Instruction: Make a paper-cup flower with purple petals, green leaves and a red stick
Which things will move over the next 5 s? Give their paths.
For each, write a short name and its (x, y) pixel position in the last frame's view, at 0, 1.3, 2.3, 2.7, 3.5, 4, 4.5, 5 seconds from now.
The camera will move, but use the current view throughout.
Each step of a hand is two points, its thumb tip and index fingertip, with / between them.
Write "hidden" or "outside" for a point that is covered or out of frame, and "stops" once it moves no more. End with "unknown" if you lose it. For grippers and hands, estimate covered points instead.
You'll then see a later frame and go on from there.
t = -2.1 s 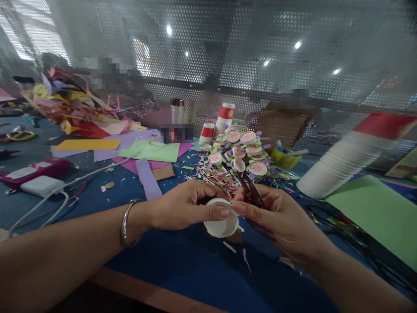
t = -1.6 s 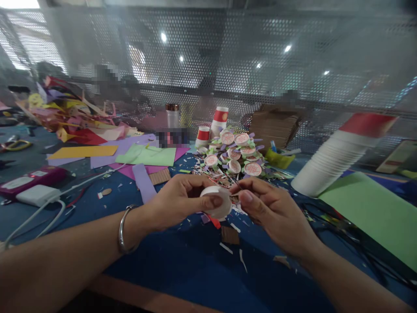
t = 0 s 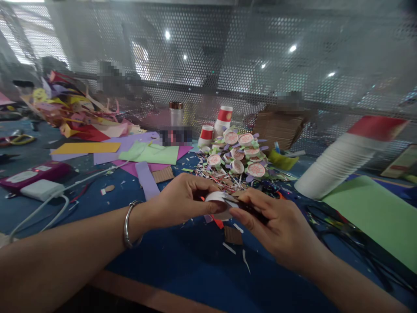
white paper cup base: (220, 203) (217, 204) (229, 195) (227, 180) (206, 218) (200, 215) (191, 203) (190, 205)
dark-handled scissors: (246, 207) (245, 203) (258, 190) (255, 187) (244, 209) (242, 204) (238, 209) (251, 207)
small brown cardboard piece: (233, 235) (233, 235) (233, 235) (233, 235) (233, 235) (233, 235) (233, 231) (229, 215)
left hand: (227, 211)/(225, 211) (228, 208)/(220, 211) (234, 205)/(226, 209) (225, 186)/(223, 181) (205, 251)/(221, 217) (202, 242)/(209, 221) (199, 221)/(206, 199) (236, 217)/(231, 216)
right hand: (231, 208)/(243, 220) (230, 204)/(237, 216) (237, 199)/(243, 211) (241, 195)/(250, 203) (239, 216)/(242, 210) (243, 208)/(244, 205) (234, 239)/(231, 231) (236, 216)/(233, 220)

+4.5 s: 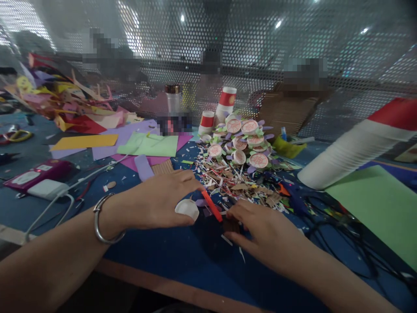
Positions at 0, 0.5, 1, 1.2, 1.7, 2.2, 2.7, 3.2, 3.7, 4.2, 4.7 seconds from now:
dark-handled scissors: (236, 209) (247, 220) (242, 206) (241, 206) (236, 206) (232, 216) (231, 214) (231, 215) (239, 206) (245, 214) (245, 214)
small brown cardboard piece: (231, 225) (226, 216) (212, 185) (210, 187) (203, 179) (188, 210) (185, 208) (185, 209) (206, 201) (197, 166) (197, 165)
left hand: (197, 221)/(205, 198) (233, 220)/(228, 216) (217, 191)/(217, 169) (219, 193)/(218, 182) (209, 172)/(203, 173) (199, 208)/(199, 210) (187, 210)/(185, 204) (183, 213)/(186, 212) (205, 206)/(212, 201) (200, 163)/(198, 164) (200, 163)/(198, 165)
right hand: (232, 232)/(229, 225) (234, 216)/(230, 220) (243, 208)/(243, 209) (242, 209)/(244, 211) (232, 207)/(230, 209) (222, 213)/(223, 218) (223, 214)/(223, 217) (224, 213)/(223, 217) (232, 203)/(233, 206) (288, 188)/(296, 194) unknown

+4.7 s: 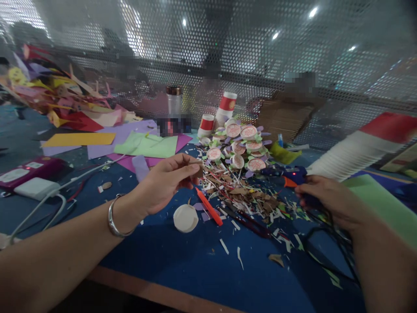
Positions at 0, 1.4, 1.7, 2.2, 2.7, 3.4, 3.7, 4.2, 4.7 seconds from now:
small brown cardboard piece: (197, 169) (205, 180) (206, 180) (206, 180) (206, 181) (204, 173) (204, 172) stops
blue hot glue gun: hidden (270, 190) (270, 191) (269, 193) (269, 193) (283, 176) (289, 183) (288, 190) (288, 200)
left hand: (201, 166)/(199, 168) (211, 183)/(206, 178) (210, 183)/(205, 178) (209, 184)/(202, 180) (209, 186)/(202, 182) (207, 176)/(204, 176) (204, 174)/(199, 176) (201, 167)/(204, 170) (200, 167)/(198, 171)

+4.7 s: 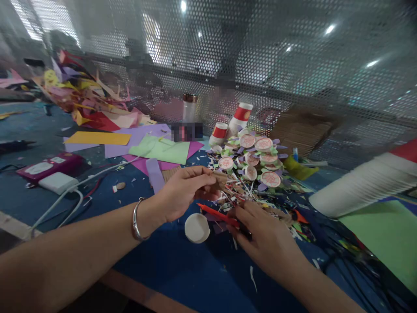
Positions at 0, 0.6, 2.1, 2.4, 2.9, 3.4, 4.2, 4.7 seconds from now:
small brown cardboard piece: (220, 180) (223, 187) (232, 205) (232, 206) (233, 209) (233, 212) (233, 206) (229, 211)
purple paper petal: (219, 228) (223, 233) (238, 216) (238, 215) (239, 216) (238, 217) (249, 200) (238, 211)
left hand: (219, 177)/(216, 181) (223, 187)/(219, 188) (236, 210)/(225, 210) (238, 211)/(227, 211) (238, 215)/(226, 213) (238, 221)/(229, 218) (239, 207)/(224, 204) (238, 225)/(231, 222)
right hand: (236, 222)/(232, 220) (233, 229)/(228, 225) (241, 213)/(241, 225) (241, 215)/(244, 227) (237, 216)/(240, 227) (237, 220)/(240, 231) (240, 215)/(238, 217) (238, 222)/(239, 230)

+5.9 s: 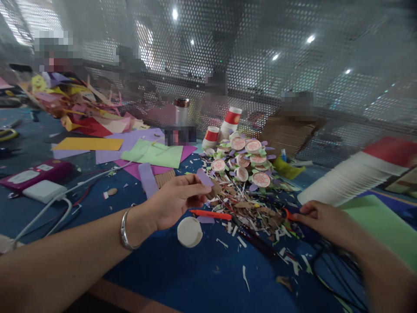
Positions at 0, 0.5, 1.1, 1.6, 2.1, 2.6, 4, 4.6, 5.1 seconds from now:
blue hot glue gun: (293, 212) (293, 204) (309, 182) (276, 198) (274, 204) (274, 205) (275, 207) (277, 201) (294, 194)
right hand: (292, 210)/(302, 217) (300, 205)/(304, 217) (304, 191)/(309, 204) (259, 211)/(273, 239) (254, 214)/(247, 220) (255, 213)/(248, 219) (256, 214)/(253, 226) (260, 210)/(261, 223) (281, 201)/(299, 222)

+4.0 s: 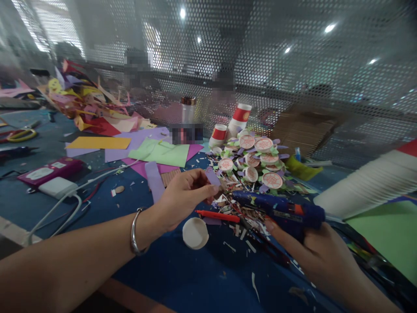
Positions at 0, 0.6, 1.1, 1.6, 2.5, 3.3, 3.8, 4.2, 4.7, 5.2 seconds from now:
blue hot glue gun: (291, 211) (294, 204) (312, 197) (305, 211) (311, 225) stops
purple paper petal: (213, 222) (213, 222) (213, 222) (213, 222) (210, 222) (225, 213) (228, 199) (232, 202) (240, 204) (225, 203)
left hand: (221, 187)/(213, 188) (225, 187)/(219, 186) (225, 190)/(219, 189) (222, 189)/(217, 190) (220, 185)/(214, 185) (221, 190)/(222, 191) (217, 186)/(218, 184) (225, 188)/(224, 190) (226, 191)/(218, 190) (222, 193)/(216, 193)
right hand: (268, 218)/(264, 230) (273, 213)/(274, 228) (296, 204)/(317, 228) (298, 212)/(326, 234) (218, 221)/(215, 217) (235, 213)/(230, 219) (233, 204)/(234, 193) (233, 204)/(235, 207) (239, 204)/(244, 207) (229, 205)/(231, 210)

